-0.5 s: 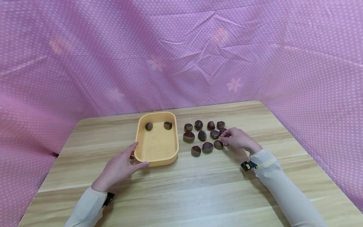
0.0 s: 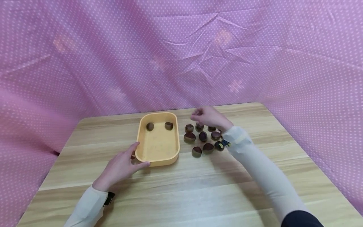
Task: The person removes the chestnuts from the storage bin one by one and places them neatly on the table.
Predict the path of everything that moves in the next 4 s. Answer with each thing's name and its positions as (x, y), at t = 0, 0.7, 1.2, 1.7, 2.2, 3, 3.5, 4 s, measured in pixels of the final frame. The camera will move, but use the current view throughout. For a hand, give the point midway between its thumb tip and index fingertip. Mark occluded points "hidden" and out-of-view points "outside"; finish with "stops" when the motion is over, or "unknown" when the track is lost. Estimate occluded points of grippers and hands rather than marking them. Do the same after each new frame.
brown chestnut: (150, 127) (150, 127) (150, 127) (148, 131) (151, 131) (163, 114) (200, 116) (225, 132)
right hand: (188, 118) (145, 115) (145, 127) (147, 132) (149, 132) (159, 115) (195, 116) (220, 131)

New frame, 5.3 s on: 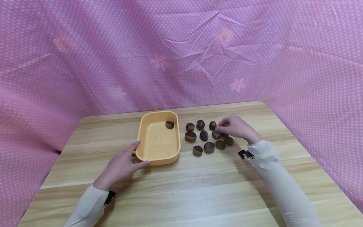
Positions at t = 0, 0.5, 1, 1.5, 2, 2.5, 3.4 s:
brown chestnut: (170, 125) (170, 125) (170, 125) hidden hidden hidden (183, 117)
right hand: (214, 129) (171, 116) (156, 115) (161, 122) (161, 128) unknown

